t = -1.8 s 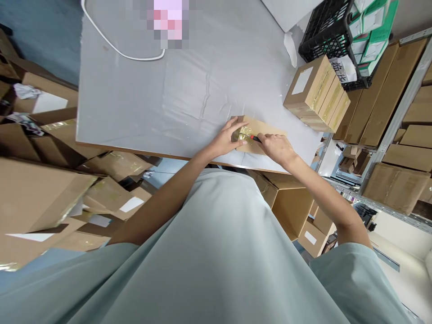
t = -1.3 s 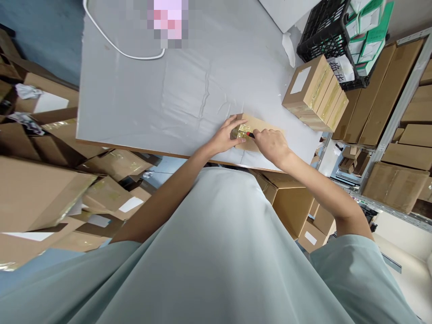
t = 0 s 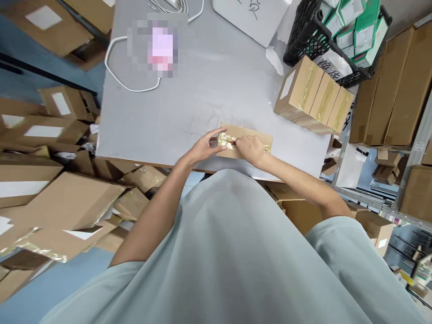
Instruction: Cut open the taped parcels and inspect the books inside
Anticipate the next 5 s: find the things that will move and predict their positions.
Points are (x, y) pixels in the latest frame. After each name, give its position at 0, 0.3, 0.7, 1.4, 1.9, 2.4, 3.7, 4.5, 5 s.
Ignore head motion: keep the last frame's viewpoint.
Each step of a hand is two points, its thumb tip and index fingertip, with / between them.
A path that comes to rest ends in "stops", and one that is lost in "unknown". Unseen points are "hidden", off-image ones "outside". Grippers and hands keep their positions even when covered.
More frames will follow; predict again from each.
small taped cardboard box: (244, 143) (243, 144) (245, 145) (236, 150) (228, 148) (263, 154) (267, 153) (267, 156) (267, 157)
red and black utility knife: (234, 143) (255, 147) (280, 151) (270, 164) (262, 159) (285, 151) (259, 163) (255, 170) (254, 172)
left hand: (229, 147)/(227, 129) (229, 147)/(226, 129) (231, 148)/(226, 129) (216, 145)/(214, 129) (199, 139)/(193, 124) (248, 160)/(246, 151) (252, 143)/(255, 139) stops

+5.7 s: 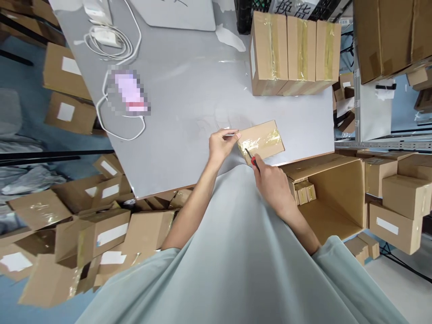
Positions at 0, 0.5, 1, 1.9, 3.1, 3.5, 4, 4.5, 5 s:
red and black utility knife: (254, 162) (247, 154) (243, 151) (289, 154) (283, 144) (287, 154) (283, 142) stops
left hand: (240, 134)/(239, 132) (242, 133)/(239, 131) (240, 133)/(237, 131) (276, 143)/(273, 135) stops
right hand: (254, 167)/(253, 158) (248, 159)/(248, 149) (249, 159)/(245, 152) (289, 158)/(287, 150) (285, 148)/(283, 144) (288, 158)/(288, 156) (283, 144)/(283, 137) stops

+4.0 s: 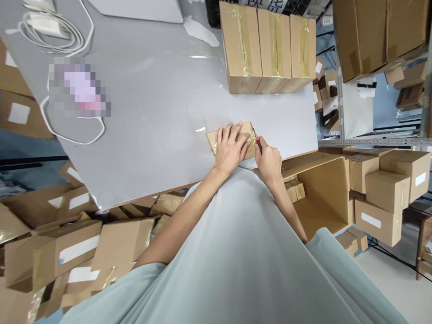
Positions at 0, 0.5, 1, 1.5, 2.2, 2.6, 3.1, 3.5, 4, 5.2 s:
small taped cardboard box: (232, 143) (232, 143) (232, 142) (233, 142) (229, 144) (213, 152) (220, 147) (219, 147) (216, 146) (215, 145)
red and black utility knife: (259, 143) (257, 145) (256, 143) (257, 145) (270, 149) (249, 151) (252, 145) (230, 142) (204, 153) (197, 151)
left hand: (252, 142)/(252, 135) (250, 142)/(251, 135) (251, 142)/(252, 136) (250, 142)/(251, 137) (243, 144)/(243, 134) (189, 158)/(186, 142) (187, 155)/(188, 144) (200, 161)/(194, 145) stops
right hand: (258, 146)/(259, 138) (257, 148)/(258, 139) (258, 149)/(259, 141) (258, 149)/(259, 142) (266, 151)/(265, 145) (243, 143)/(245, 151) (247, 143)/(249, 148) (228, 146)/(230, 142) (203, 158)/(210, 153) (195, 152)/(201, 150)

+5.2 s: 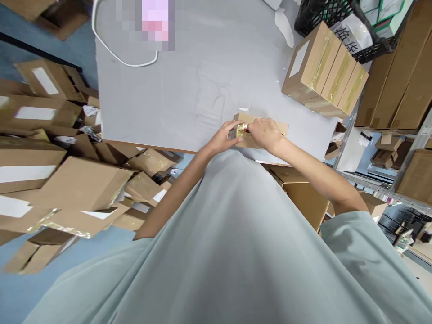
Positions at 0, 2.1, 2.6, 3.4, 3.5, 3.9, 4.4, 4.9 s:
small taped cardboard box: (261, 132) (274, 131) stops
red and black utility knife: (246, 131) (296, 137) (267, 140) (263, 137) (263, 136) (261, 140) (264, 151) (261, 139)
left hand: (244, 140)/(244, 122) (259, 117)/(257, 110) (260, 118)/(260, 115) stops
right hand: (248, 131)/(248, 131) (293, 138)/(291, 140) (268, 143)/(266, 134) (265, 142)/(265, 138) (265, 143)/(265, 139) (264, 148)/(263, 145) (267, 154)/(266, 149) (265, 146)/(264, 140)

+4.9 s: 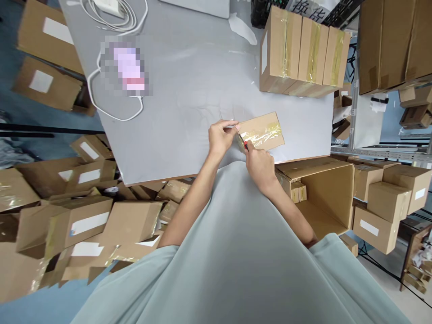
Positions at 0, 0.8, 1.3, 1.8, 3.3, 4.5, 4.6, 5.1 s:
small taped cardboard box: (260, 133) (260, 135) (260, 135) (261, 134) (266, 140) (258, 135) (255, 134) (251, 133)
red and black utility knife: (245, 144) (245, 148) (247, 148) (247, 146) hidden (293, 146) (288, 150) (283, 145)
left hand: (238, 126)/(240, 123) (238, 130)/(242, 127) (238, 130)/(241, 127) (239, 129)/(237, 128) (242, 137)/(243, 139) (230, 128)/(232, 130) (228, 126)/(229, 127) (270, 128)/(272, 121)
right hand: (250, 150)/(249, 144) (251, 156)/(251, 152) (250, 154)/(250, 148) (251, 153)/(249, 148) unknown

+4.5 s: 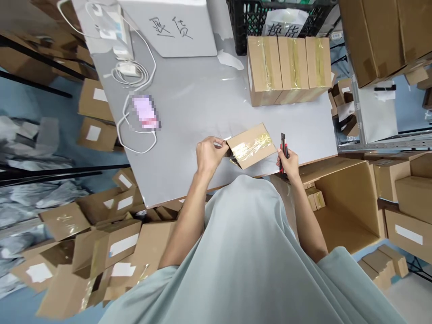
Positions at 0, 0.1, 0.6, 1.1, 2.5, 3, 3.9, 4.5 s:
small taped cardboard box: (250, 147) (247, 146) (243, 146) (243, 148) (246, 148) (246, 148) (245, 150) (225, 154)
red and black utility knife: (283, 152) (279, 157) (276, 151) (274, 151) (267, 155) (267, 157) (289, 153) (287, 148)
left hand: (224, 145)/(225, 146) (221, 144)/(223, 144) (261, 138)/(263, 130) (257, 140)/(261, 131) (264, 138)/(268, 133) (262, 140)/(267, 133) (233, 152)/(206, 137) (199, 158)/(192, 154)
right hand: (277, 148)/(279, 155) (272, 149)/(274, 159) (265, 154)/(266, 160) (269, 155)/(267, 153) (268, 157)/(270, 159) (270, 162)/(270, 163) (287, 155)/(286, 154) (256, 144)/(253, 144)

